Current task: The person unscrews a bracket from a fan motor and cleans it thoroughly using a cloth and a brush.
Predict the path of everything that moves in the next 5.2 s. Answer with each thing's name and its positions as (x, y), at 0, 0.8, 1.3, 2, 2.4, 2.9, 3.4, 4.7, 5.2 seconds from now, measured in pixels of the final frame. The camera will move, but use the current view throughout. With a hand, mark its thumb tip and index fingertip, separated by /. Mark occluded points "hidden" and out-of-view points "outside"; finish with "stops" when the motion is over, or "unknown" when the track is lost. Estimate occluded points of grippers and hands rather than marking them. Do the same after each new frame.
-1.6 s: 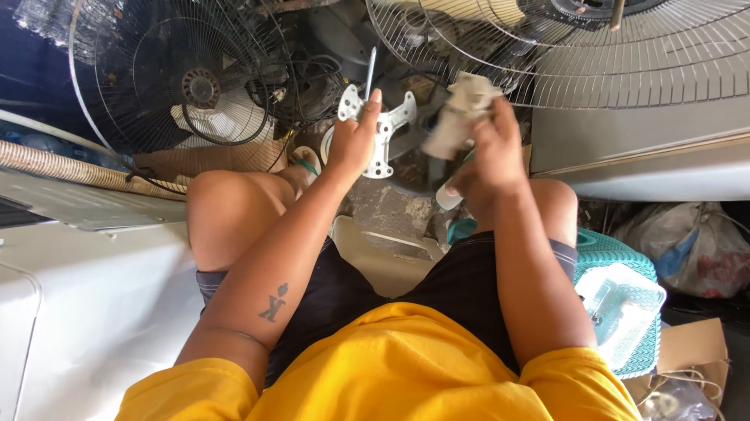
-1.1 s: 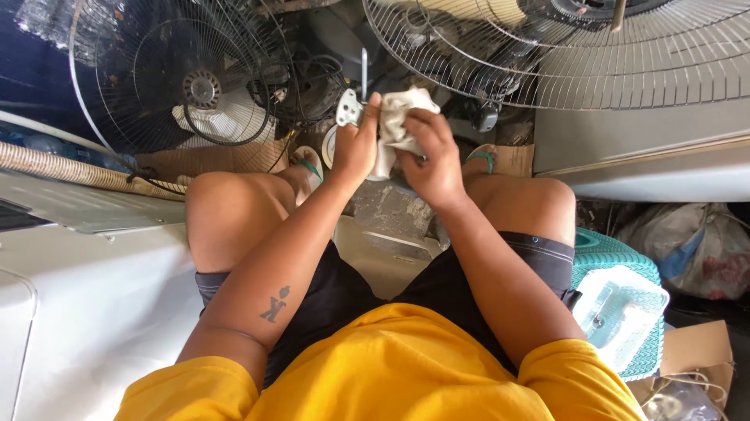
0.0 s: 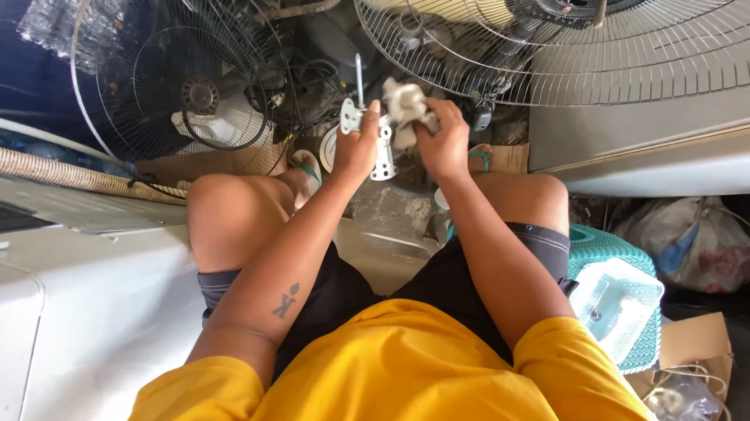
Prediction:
white metal bracket: (375, 134) (372, 135) (377, 144) (372, 104) (378, 129) (390, 135) (396, 130) (408, 145) (403, 126)
screwdriver: (360, 87) (363, 86) (386, 89) (342, 78) (375, 91) (374, 89) (372, 82) (398, 88) (396, 74)
beige cleaning cloth: (405, 108) (402, 113) (421, 129) (411, 138) (407, 117) (418, 118) (418, 116) (444, 159) (503, 174)
left hand: (384, 110)/(369, 128) (382, 106)/(374, 138) (386, 120)/(374, 149) (373, 108)/(363, 120) (405, 130)/(404, 135) (396, 128)/(390, 134) (395, 122)/(389, 129) (409, 130)/(398, 161) (411, 141)/(393, 160)
right hand: (414, 130)/(417, 111) (412, 132)/(417, 112) (404, 139)/(415, 130) (403, 144)/(423, 133) (414, 140)/(423, 116) (420, 134)/(427, 112) (418, 123)/(426, 103) (414, 132)/(418, 128) (513, 154)/(516, 154)

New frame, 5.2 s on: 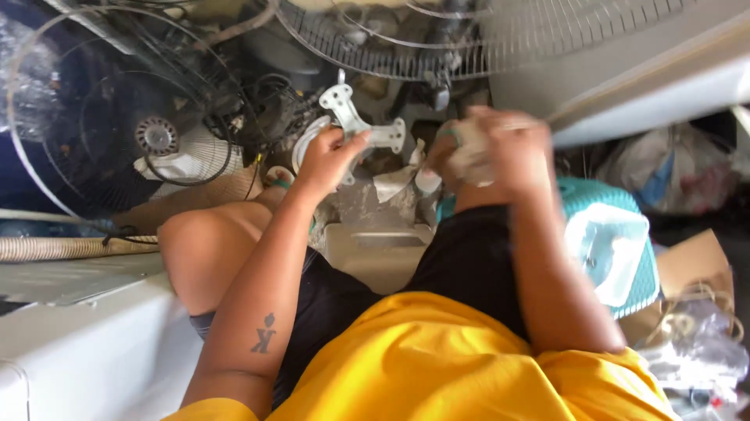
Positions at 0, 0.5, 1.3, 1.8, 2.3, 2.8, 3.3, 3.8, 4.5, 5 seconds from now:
white metal bracket: (361, 129) (351, 142) (284, 124) (364, 158) (405, 175) (444, 176) (326, 122) (329, 134) (360, 146) (351, 136)
screwdriver: (341, 80) (333, 96) hidden hidden (388, 176) (429, 186) (312, 127) (304, 96) (343, 128) (341, 111)
beige cleaning cloth: (471, 152) (690, 267) hidden hidden hidden hidden hidden (407, 193) (421, 162) (390, 134)
small pale rag scrap: (396, 179) (396, 179) (396, 179) (396, 179) (411, 172) (426, 166) hidden hidden hidden hidden
left hand: (372, 141)/(360, 163) (364, 143)/(341, 174) (305, 147)/(297, 161) unknown
right hand: (476, 131)/(479, 130) (721, 234)/(723, 220) (414, 192)/(418, 176) (391, 195)/(392, 185) (401, 195)/(399, 189) (405, 193)/(407, 192) (370, 190)/(379, 188) (418, 196)/(406, 169) (432, 138)/(415, 130) (385, 156)/(378, 119)

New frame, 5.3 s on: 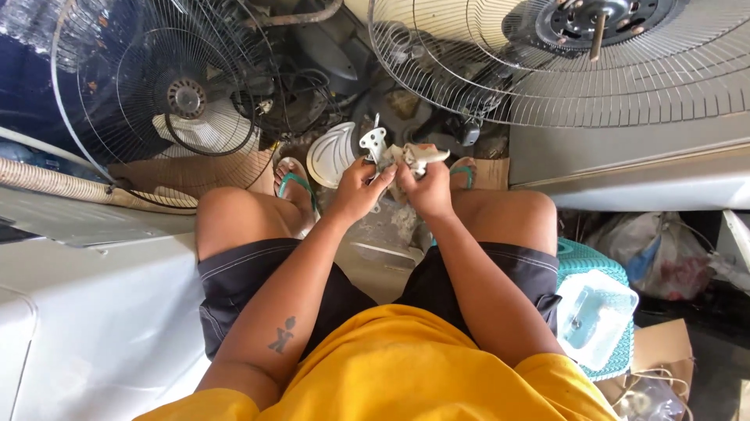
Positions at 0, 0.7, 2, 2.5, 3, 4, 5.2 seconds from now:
white metal bracket: (380, 150) (360, 144) (381, 155) (353, 143) (384, 163) stops
screwdriver: (376, 123) (352, 118) (374, 126) (325, 104) (368, 120) (370, 116) (372, 121)
beige cleaning cloth: (420, 157) (437, 152) (450, 146) (555, 185) (652, 356) (631, 355) (631, 355)
wooden-handled brush: hidden hidden hidden hidden (597, 329) (597, 329) (564, 378)
left hand: (399, 169)/(370, 190) (390, 166)/(374, 185) (407, 175)/(394, 188) (360, 149)/(334, 176) (389, 169)/(388, 178) (392, 168)/(395, 163) (393, 172)/(394, 167)
right hand: (397, 163)/(408, 153) (438, 141)/(443, 141) (422, 129)/(425, 153) (557, 181)/(554, 185) (655, 344)/(677, 362) (584, 382)/(596, 381) (546, 389)/(543, 400)

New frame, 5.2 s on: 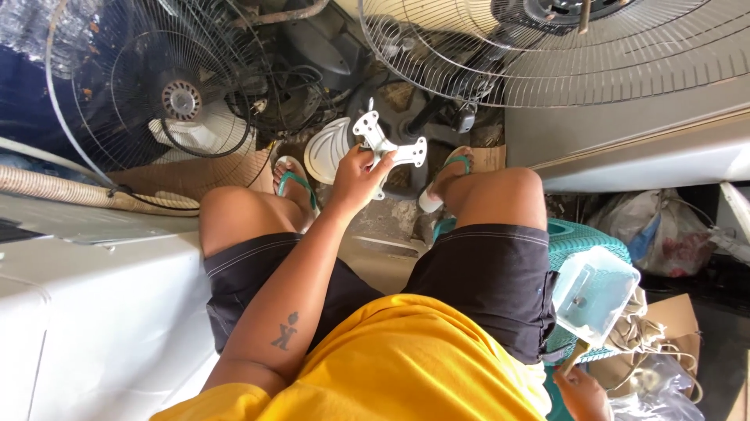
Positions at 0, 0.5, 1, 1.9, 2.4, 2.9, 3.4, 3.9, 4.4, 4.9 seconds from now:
white metal bracket: (387, 146) (387, 148) (396, 148) (364, 130) (360, 129) (372, 134) (392, 149) (405, 163) (346, 134) (360, 133)
screwdriver: (370, 105) (372, 106) (379, 108) (348, 97) (348, 100) (347, 100) (342, 108) (336, 114) (331, 121) (338, 114)
wooden-handled brush: (574, 357) (642, 308) outside (415, 134) (419, 131) (430, 130) (402, 154) (442, 113) (404, 159) (402, 156)
left hand: (394, 155)/(395, 151) (402, 155)/(380, 179) (400, 159)/(379, 175) (390, 137)/(365, 166) (382, 143)/(365, 164) (388, 139)/(372, 162) (412, 169)/(390, 180) (413, 179)/(391, 191) (365, 139)/(368, 168) (377, 142)/(376, 153)

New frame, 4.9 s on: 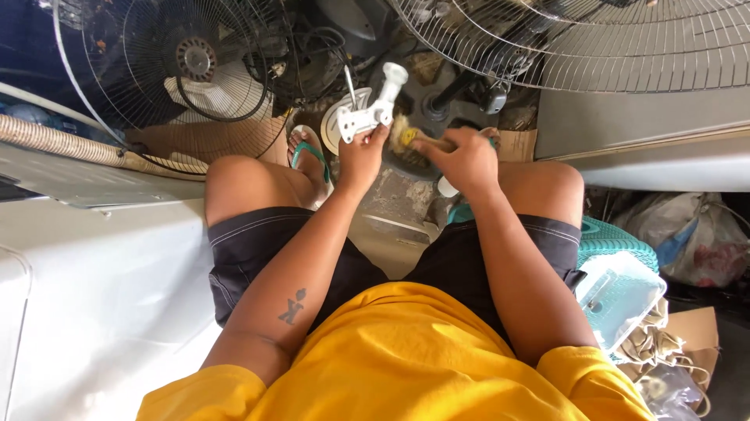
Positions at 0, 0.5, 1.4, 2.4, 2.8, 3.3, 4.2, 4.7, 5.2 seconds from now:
white metal bracket: (373, 112) (367, 107) (374, 116) (389, 120) (395, 119) (411, 146) (402, 114) (405, 112) (410, 116)
screwdriver: (350, 90) (341, 86) (373, 89) (394, 98) (395, 90) (413, 122) (371, 92) (366, 94) (368, 99)
wooden-handled brush: (417, 139) (423, 164) (420, 118) (431, 119) (462, 99) (427, 146) (439, 112) (446, 115) (421, 124)
left hand: (390, 123)/(389, 135) (380, 127)/(379, 140) (389, 140)/(382, 145) (396, 149)/(387, 153) (397, 148)/(386, 151) (396, 150)/(397, 142) (387, 112)/(380, 148) (387, 117)/(376, 143) (391, 118)/(381, 145)
right hand: (420, 148)/(438, 157) (428, 166)/(446, 170) (447, 129)/(443, 121) (442, 131)/(447, 122) (474, 117)/(482, 115) (432, 143)/(438, 174) (444, 132)/(455, 125) (458, 119)/(475, 124) (450, 120)/(462, 128)

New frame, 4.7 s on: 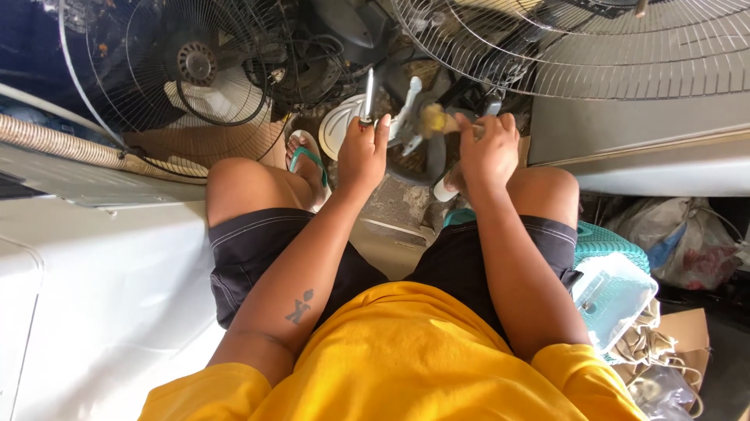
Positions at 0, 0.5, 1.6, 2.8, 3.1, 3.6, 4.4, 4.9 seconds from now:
white metal bracket: (405, 117) (411, 120) (384, 120) (399, 122) (392, 115) (401, 119) (397, 104) (404, 107)
screwdriver: (368, 98) (370, 103) (349, 93) (359, 99) (347, 90) (356, 94) (346, 92) (348, 94)
wooden-handled brush: (445, 120) (421, 129) (410, 156) (419, 119) (424, 107) (413, 112) (414, 122) (409, 120)
left hand: (389, 121)/(377, 146) (392, 122)/(381, 149) (367, 112)/(363, 140) (378, 118)/(370, 143) (370, 111)/(373, 131) (380, 115)/(382, 127) (366, 108)/(375, 119) (361, 107)/(370, 137)
right hand: (456, 124)/(473, 129) (449, 125)/(460, 133) (425, 155)/(435, 155) (430, 134)/(437, 128) (439, 131)/(444, 121) (424, 139)/(429, 133) (422, 146)/(424, 141) (411, 162)/(414, 149)

